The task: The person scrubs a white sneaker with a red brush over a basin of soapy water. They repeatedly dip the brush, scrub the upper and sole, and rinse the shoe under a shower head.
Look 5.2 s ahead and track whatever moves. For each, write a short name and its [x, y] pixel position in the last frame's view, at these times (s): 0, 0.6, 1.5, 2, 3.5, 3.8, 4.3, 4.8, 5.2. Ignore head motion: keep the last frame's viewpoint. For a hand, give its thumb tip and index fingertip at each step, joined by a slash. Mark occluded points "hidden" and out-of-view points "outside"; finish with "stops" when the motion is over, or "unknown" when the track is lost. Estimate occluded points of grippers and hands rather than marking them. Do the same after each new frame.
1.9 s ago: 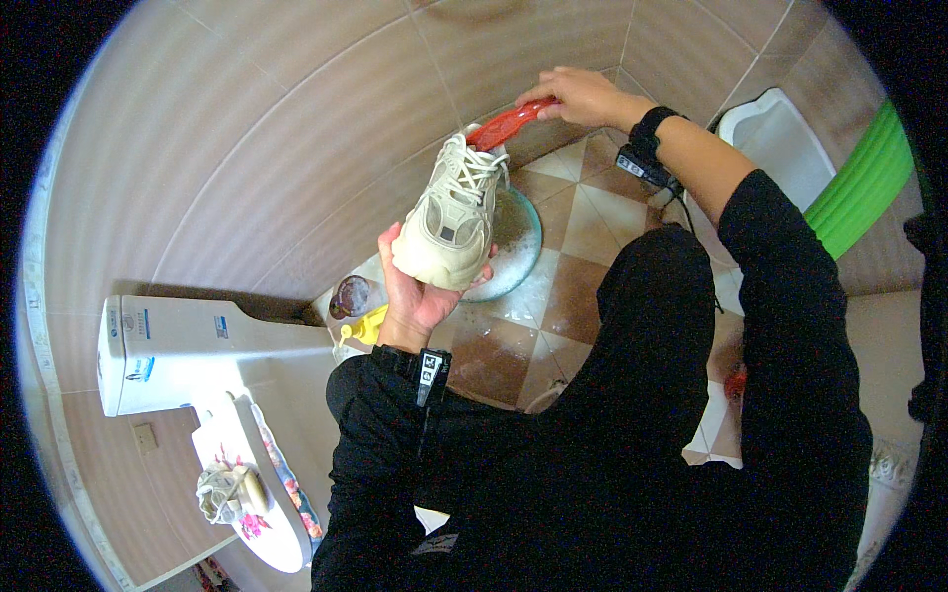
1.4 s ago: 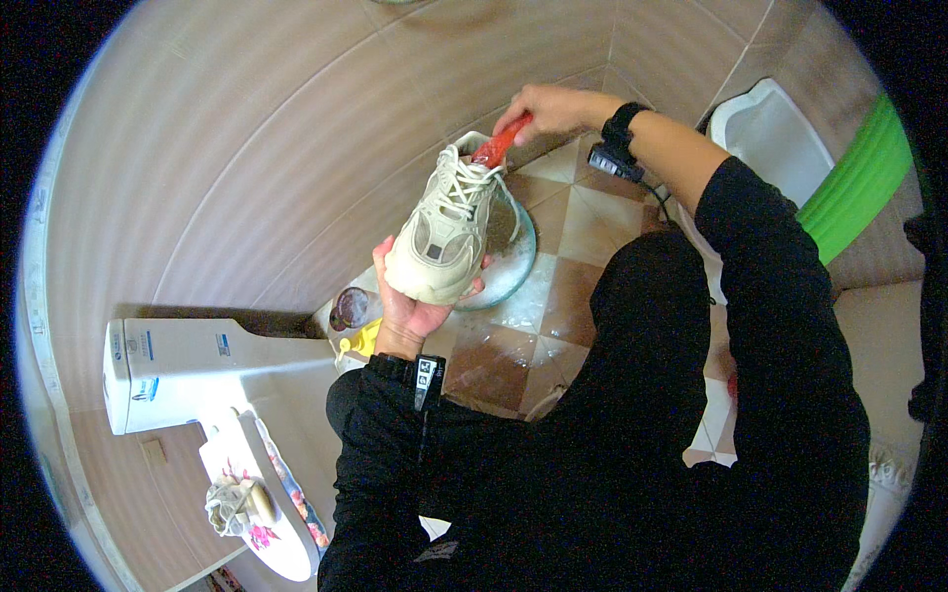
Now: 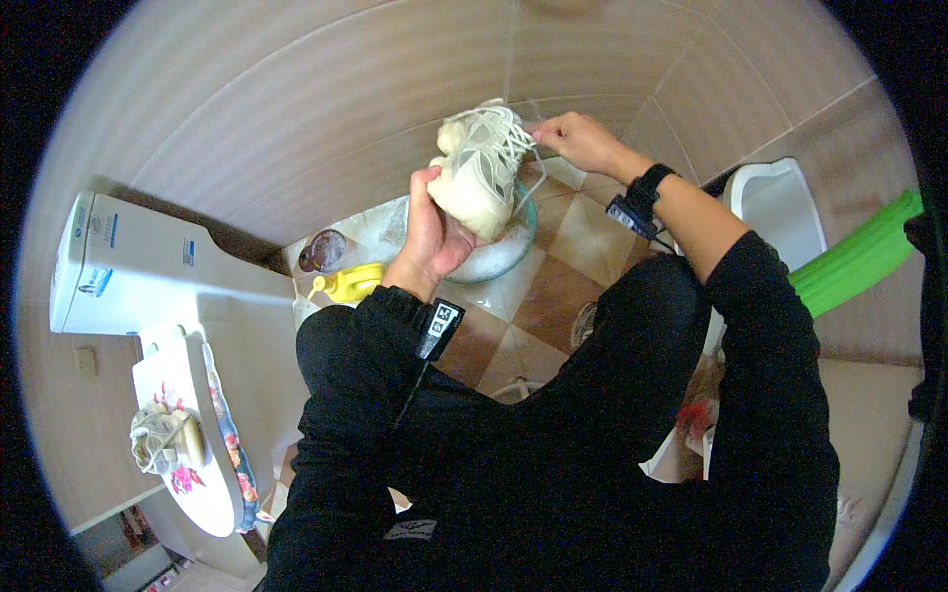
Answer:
white sneaker: [478, 169] [451, 159] [455, 122] [477, 138] [472, 132] [484, 134] [470, 131] [432, 122] [423, 123]
red scrub brush: hidden [520, 142] [534, 130] [543, 129] [541, 121] [543, 107] [537, 126] [526, 148] [520, 137]
left hand: [432, 162]/[486, 158] [378, 136]/[450, 147] [445, 121]/[466, 116] [449, 125]/[497, 119] [467, 125]/[494, 120] [475, 127]/[504, 122] [460, 125]/[485, 121] [437, 126]/[430, 120] [425, 120]/[423, 113]
right hand: [536, 137]/[529, 135] [526, 146]/[525, 151] [540, 127]/[539, 147] [546, 139]/[536, 127] [537, 125]/[543, 120] [523, 119]/[528, 112] [527, 131]/[514, 121] [552, 152]/[534, 143] [548, 152]/[528, 142]

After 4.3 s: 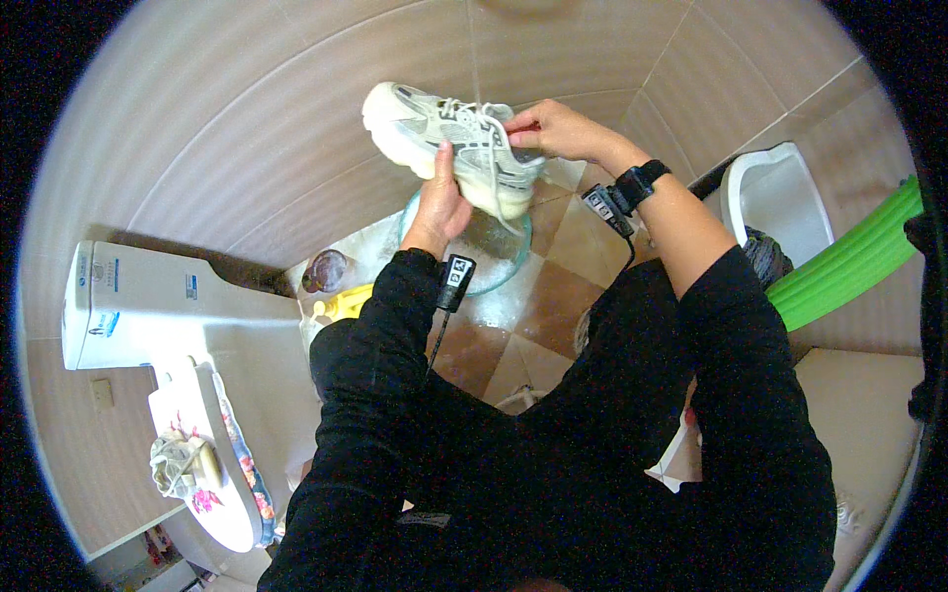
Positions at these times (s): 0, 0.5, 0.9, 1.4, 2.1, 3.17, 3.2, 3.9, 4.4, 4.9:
white sneaker: [452, 147] [413, 141] [403, 144] [403, 137] [400, 148] [399, 138] [403, 138] [403, 144] [418, 131] [458, 150]
red scrub brush: [518, 135] [509, 159] [502, 148] [513, 171] [493, 131] [493, 177] [495, 180] [490, 140] [512, 159] [520, 128]
left hand: [439, 143]/[467, 135] [417, 145]/[412, 138] [403, 142]/[403, 133] [408, 144]/[399, 127] [397, 142]/[400, 133] [402, 143]/[395, 128] [404, 144]/[394, 129] [408, 141]/[402, 133] [418, 132]/[420, 122] [439, 142]/[466, 134]
right hand: [509, 142]/[496, 132] [537, 160]/[518, 153] [532, 161]/[511, 153] [519, 162]/[498, 169] [520, 147]/[487, 134] [506, 172]/[490, 172] [508, 175]/[493, 174] [516, 154]/[492, 140] [530, 163]/[517, 155] [519, 141]/[508, 132]

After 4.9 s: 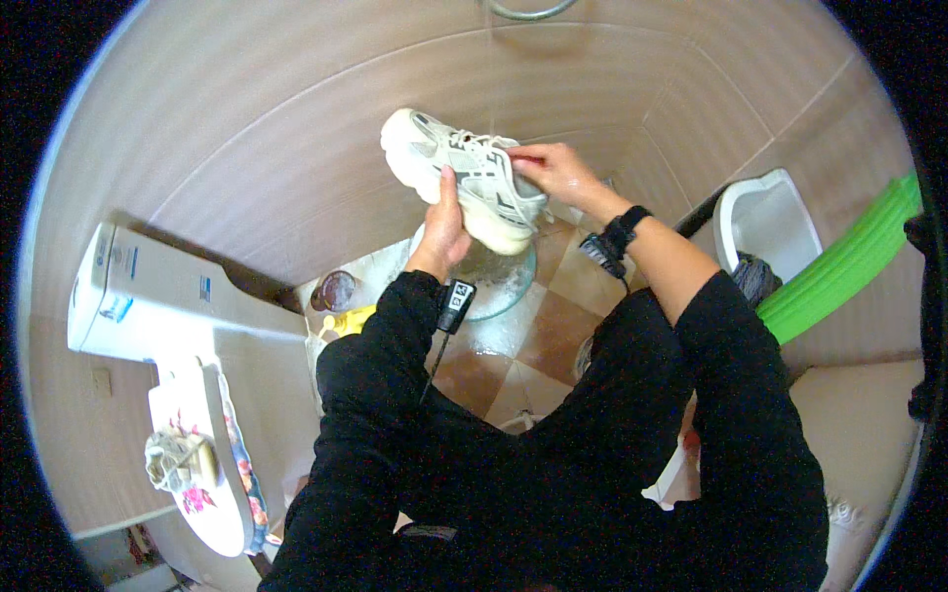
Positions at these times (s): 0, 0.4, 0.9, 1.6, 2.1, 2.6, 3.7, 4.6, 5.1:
white sneaker: [464, 178] [454, 175] [440, 159] [420, 165] [384, 180] [394, 173] [366, 183] [394, 185] [406, 173]
red scrub brush: [521, 158] [518, 172] [515, 198] [540, 176] [536, 149] [456, 108] [410, 159] [500, 67] hidden
left hand: [447, 169]/[472, 164] [445, 167]/[462, 159] [447, 173]/[433, 162] [431, 196]/[386, 162] [388, 185]/[384, 167] [393, 191]/[400, 171] [402, 198]/[401, 179] [424, 196]/[413, 185] [432, 184]/[427, 171]
right hand: [521, 170]/[510, 162] [507, 176]/[493, 172] [536, 203]/[519, 193] [567, 180]/[559, 161] [563, 169]/[580, 164] [465, 175]/[483, 166] [439, 214]/[448, 176] [560, 87]/[545, 68] unknown

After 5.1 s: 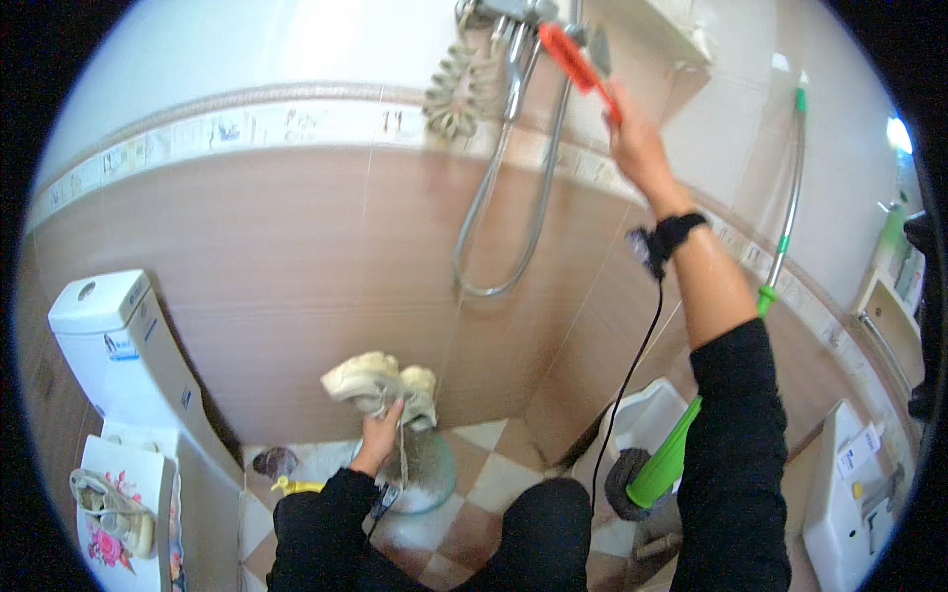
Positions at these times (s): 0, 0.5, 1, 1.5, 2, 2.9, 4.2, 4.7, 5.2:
white sneaker: [381, 388] [383, 387] [375, 381] [382, 381] [375, 393] [415, 370] [401, 368] [394, 370] [361, 377]
red scrub brush: [581, 70] [518, 240] [464, 384] [466, 385] [458, 388] [499, 378] [481, 384] [478, 383] [446, 420]
left hand: [399, 401]/[395, 391] [412, 407]/[402, 389] [392, 398]/[388, 382] [397, 400]/[396, 392] [385, 387]/[387, 379] [393, 406]/[391, 422] [391, 398]/[396, 392] [411, 399]/[408, 405] [396, 395]/[383, 389]
right hand: [607, 114]/[605, 87] [558, 212]/[566, 207] [435, 402]/[436, 409] [429, 399]/[430, 398] [417, 412]/[420, 408] [470, 373]/[470, 373] [448, 383]/[444, 384] [444, 384]/[440, 385] [435, 391]/[435, 400]

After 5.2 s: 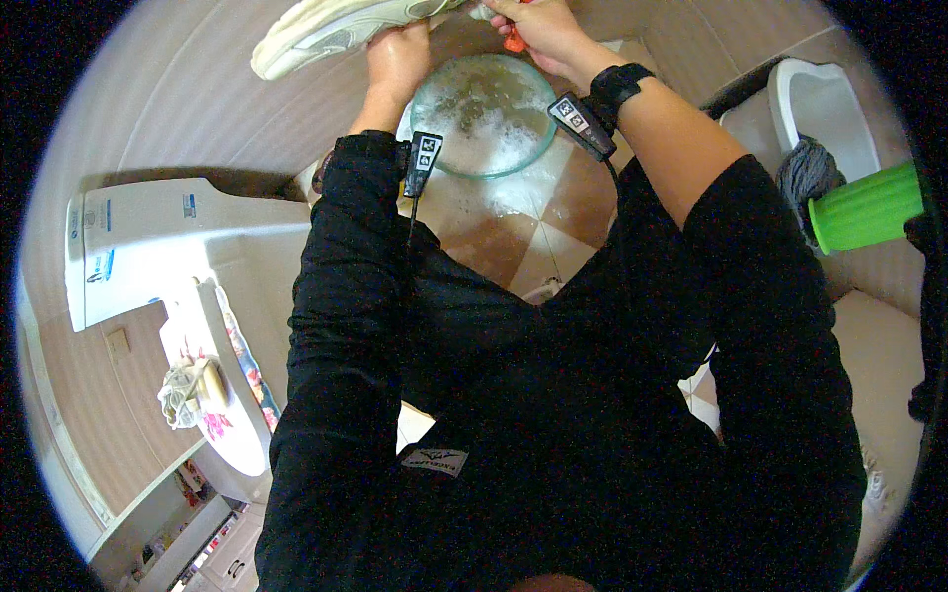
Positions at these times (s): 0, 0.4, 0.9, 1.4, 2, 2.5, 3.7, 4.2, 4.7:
white sneaker: [360, 25] [383, 20] [385, 19] [397, 12] [409, 14] [404, 17] [397, 37] [392, 37] [383, 42]
red scrub brush: [515, 36] [526, 14] [529, 16] [538, 10] [549, 5] [539, 8] [526, 13] [528, 2] [513, 22]
left hand: [431, 25]/[412, 26] [440, 19]/[435, 47] [394, 5]/[410, 37] [433, 9]/[427, 19] [441, 11]/[440, 13] [270, 34]/outside [291, 58]/[333, 11] [299, 68]/[328, 19] [319, 82]/[339, 29]
right hand: outside/[489, 11] [487, 5]/[487, 14] [477, 16]/[486, 27] outside outside outside outside outside [465, 20]/[448, 22]

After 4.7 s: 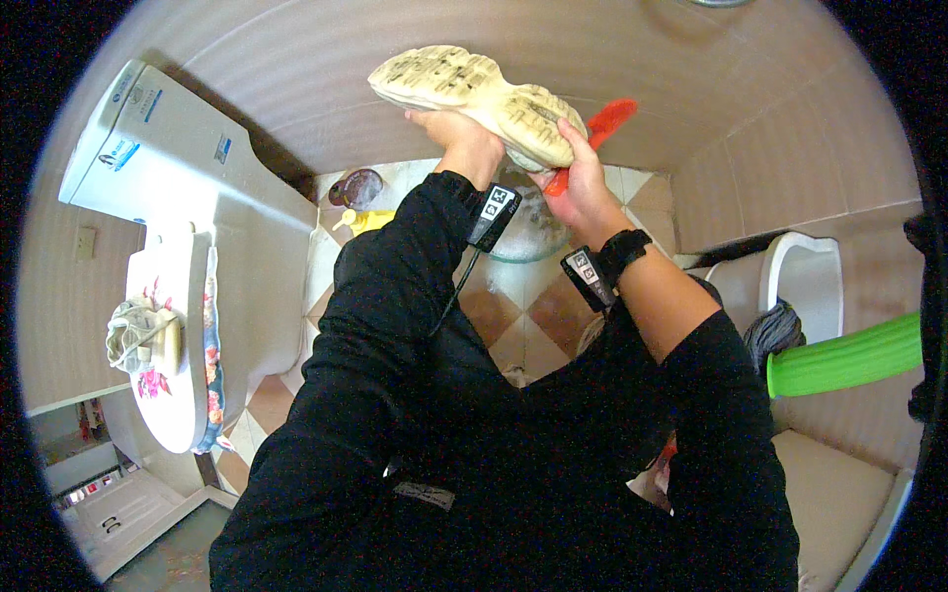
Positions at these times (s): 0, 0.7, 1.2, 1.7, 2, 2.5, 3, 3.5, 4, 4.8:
white sneaker: [480, 101] [473, 99] [441, 118] [448, 122] [454, 127] [492, 151] [487, 141] [490, 141] [462, 108] [412, 93]
red scrub brush: [594, 139] [590, 121] [538, 203] [529, 107] [496, 126] [490, 71] [505, 113] [498, 98] [495, 113] [501, 153]
left hand: [406, 105]/[445, 64] [393, 76]/[434, 50] [359, 84]/[405, 54] [383, 81]/[417, 78] [395, 87]/[431, 82] [418, 80]/[457, 81] [429, 79]/[466, 79] [439, 78]/[479, 85] [389, 81]/[426, 71] [334, 81]/[368, 57]
right hand: [560, 120]/[540, 112] [555, 124]/[539, 119] [545, 222]/[548, 212] [536, 139]/[534, 121] [502, 148]/[501, 128] [510, 137]/[510, 101] [522, 149]/[516, 111] [534, 131]/[528, 100] [517, 171]/[515, 142] [504, 197]/[499, 160]

